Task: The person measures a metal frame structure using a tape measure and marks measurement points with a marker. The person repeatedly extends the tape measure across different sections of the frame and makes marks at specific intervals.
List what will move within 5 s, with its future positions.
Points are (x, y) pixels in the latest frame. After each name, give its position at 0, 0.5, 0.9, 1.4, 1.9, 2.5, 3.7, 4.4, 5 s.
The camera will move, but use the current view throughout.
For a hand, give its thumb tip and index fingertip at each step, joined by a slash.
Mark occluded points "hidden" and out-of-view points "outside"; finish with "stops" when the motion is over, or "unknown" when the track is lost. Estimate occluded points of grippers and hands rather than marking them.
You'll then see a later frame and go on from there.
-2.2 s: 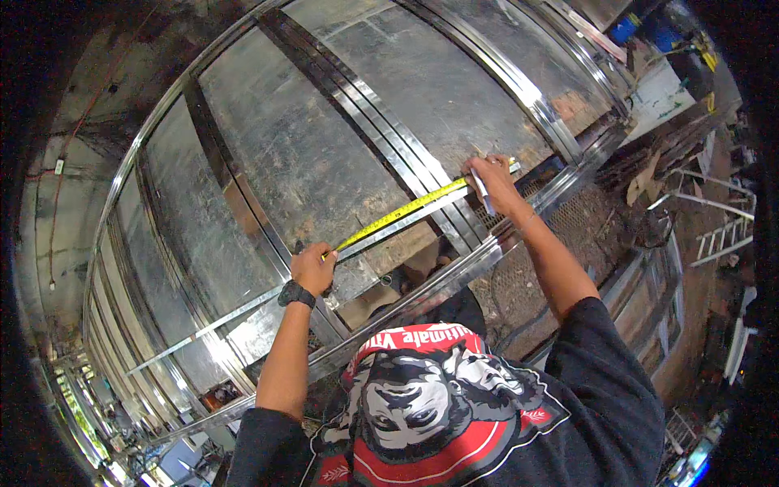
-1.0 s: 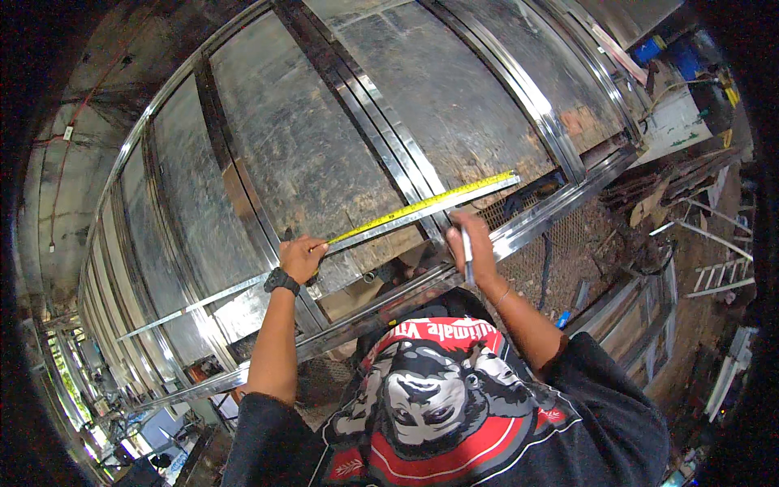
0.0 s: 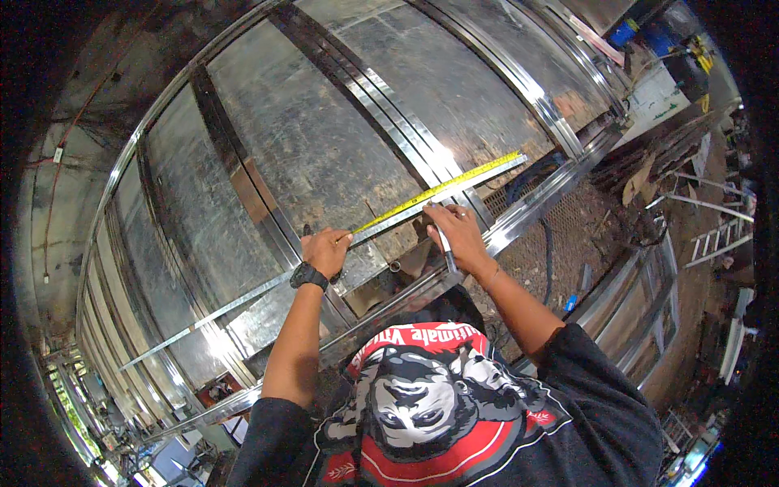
white marker pen: (447, 250) (448, 243) (448, 242) (446, 243) (445, 248) (441, 248) (452, 207) (477, 201) (446, 216)
right hand: (432, 229)/(429, 208) (440, 220)/(442, 197) (442, 219)/(448, 196) (440, 225)/(442, 201) (436, 228)/(435, 205) (428, 233)/(425, 210) (426, 212)/(435, 209) (440, 199)/(445, 200) (418, 215)/(424, 212)

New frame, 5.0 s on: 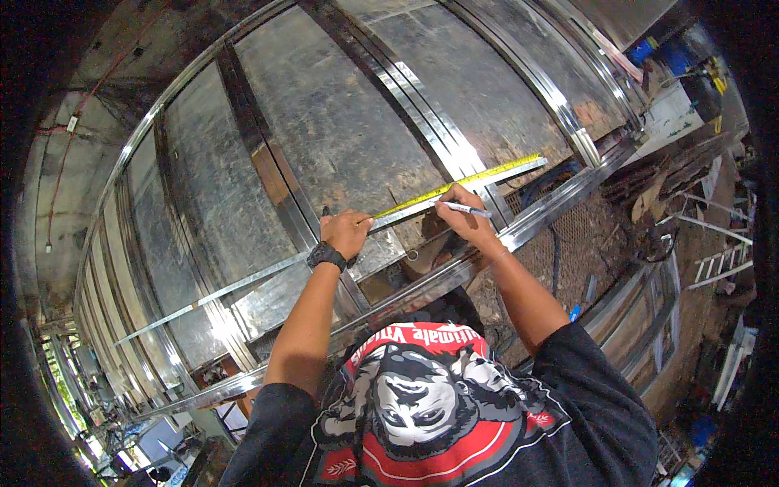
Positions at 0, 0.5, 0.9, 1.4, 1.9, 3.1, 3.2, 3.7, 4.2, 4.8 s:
white marker pen: (466, 209) (469, 214) (476, 219) (481, 244) (472, 229) (467, 219) (461, 222) (450, 220) (454, 220) (441, 223)
right hand: (439, 206)/(444, 204) (442, 207)/(449, 205) (448, 206)/(455, 205) (457, 228)/(463, 226) (447, 214)/(455, 214) (439, 209)/(447, 208) (434, 213)/(442, 210) (426, 212)/(435, 208) (427, 213)/(435, 209) (417, 217)/(423, 213)

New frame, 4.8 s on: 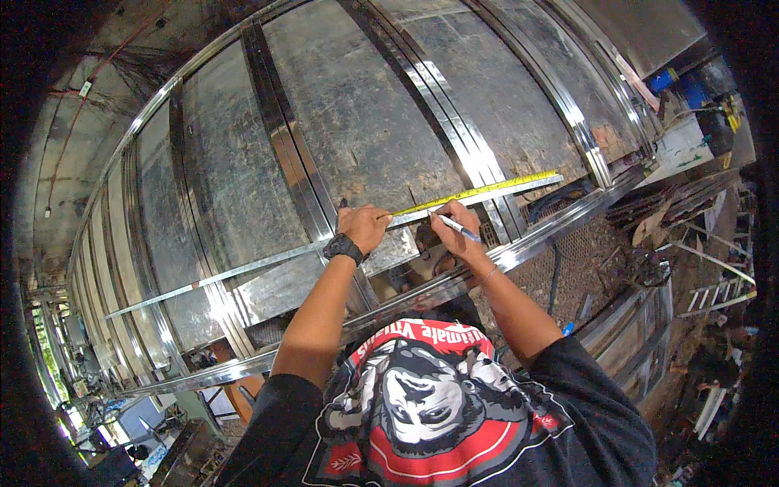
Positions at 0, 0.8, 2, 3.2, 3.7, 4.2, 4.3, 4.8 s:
yellow tape measure: (465, 194) (464, 194) (462, 192) (446, 200) (451, 199) (445, 201) (440, 204) (437, 205)
white marker pen: (458, 228) (490, 250) (464, 270) (453, 222) (464, 214) stops
left hand: (389, 219)/(387, 218) (388, 218)/(386, 218) (381, 219)/(374, 215) (389, 218)/(385, 217) (389, 222)/(386, 219) (356, 231)/(349, 221) (340, 238)/(332, 232) (338, 240)/(337, 233)
right hand: (434, 219)/(441, 216) (468, 228)/(473, 225) (456, 251)/(460, 233) (446, 210)/(447, 186) (456, 206)/(457, 184) stops

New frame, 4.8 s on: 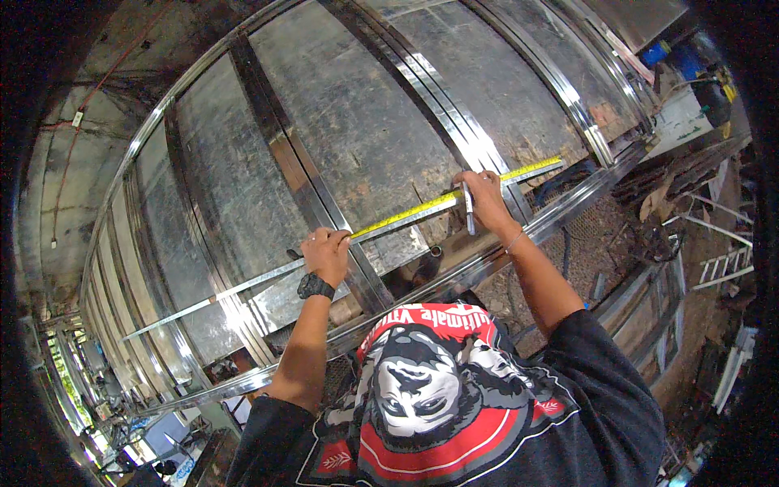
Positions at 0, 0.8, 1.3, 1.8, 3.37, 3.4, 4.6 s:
white marker pen: (469, 208) (472, 206) (453, 257) (439, 257) (427, 262) (427, 261) (438, 251)
left hand: (348, 242)/(346, 235) (364, 231)/(364, 228) stops
right hand: (466, 201)/(457, 180) (473, 195)/(464, 177) (438, 236)/(435, 218) (424, 240)/(416, 222) (404, 262)/(407, 254) (403, 262)/(407, 254) (416, 239)/(424, 237)

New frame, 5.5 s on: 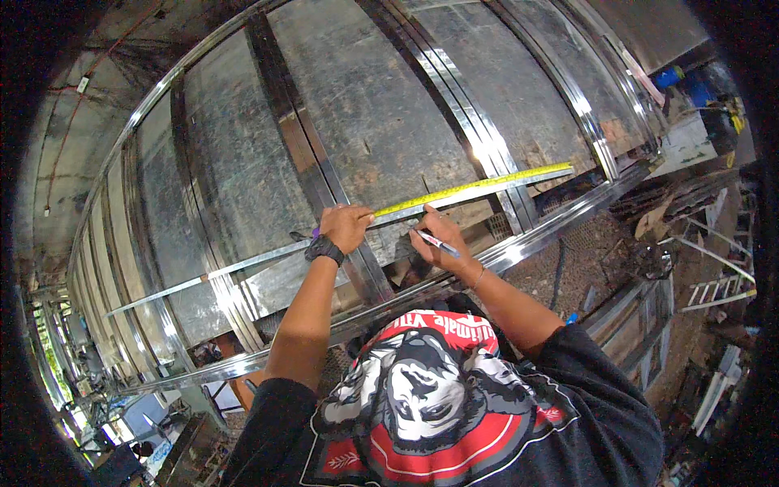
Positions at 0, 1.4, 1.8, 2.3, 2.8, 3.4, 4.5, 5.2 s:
yellow tape measure: (460, 189) (461, 188) (461, 188) (461, 188) (458, 189) (459, 189) (458, 190) (442, 197)
white marker pen: (438, 243) (439, 230) (439, 220) (436, 223) (430, 224) (422, 225) (415, 228) (448, 211)
right hand: (414, 232)/(421, 230) (409, 225)/(419, 223) (411, 218)/(423, 216) (409, 218)/(421, 215) (403, 223)/(413, 220) (399, 221)/(410, 218) (391, 224)/(400, 221) (435, 197)/(430, 188)

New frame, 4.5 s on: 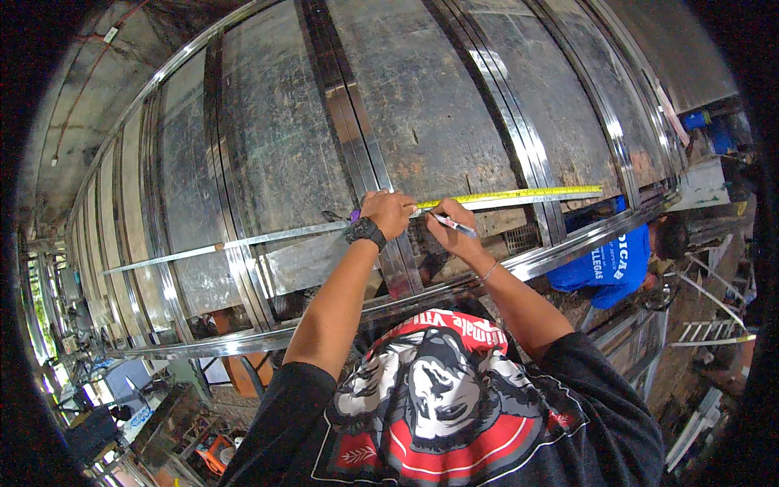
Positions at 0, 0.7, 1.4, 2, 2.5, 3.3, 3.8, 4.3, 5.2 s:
yellow tape measure: (497, 195) (481, 199) (464, 199) (482, 199) (483, 197) (483, 197) (491, 164) (564, 246) (470, 473)
white marker pen: (453, 225) (484, 214) (473, 219) (508, 231) (461, 228) (444, 225) (477, 288) (442, 358) (397, 457)
left hand: (413, 207)/(411, 206) (411, 210)/(408, 208) (384, 215)/(379, 210) (387, 214)/(382, 211) (386, 213)/(382, 210) (390, 212)/(384, 209) (373, 203)/(369, 200) (425, 308)/(418, 311) (452, 453)/(455, 448)
right hand: (430, 218)/(439, 216) (474, 198)/(471, 188) (470, 202)/(468, 188) (507, 205)/(513, 195) (432, 222)/(441, 222) (419, 220)/(428, 222) (463, 262)/(462, 250) (438, 348)/(450, 326) (411, 456)/(410, 449)

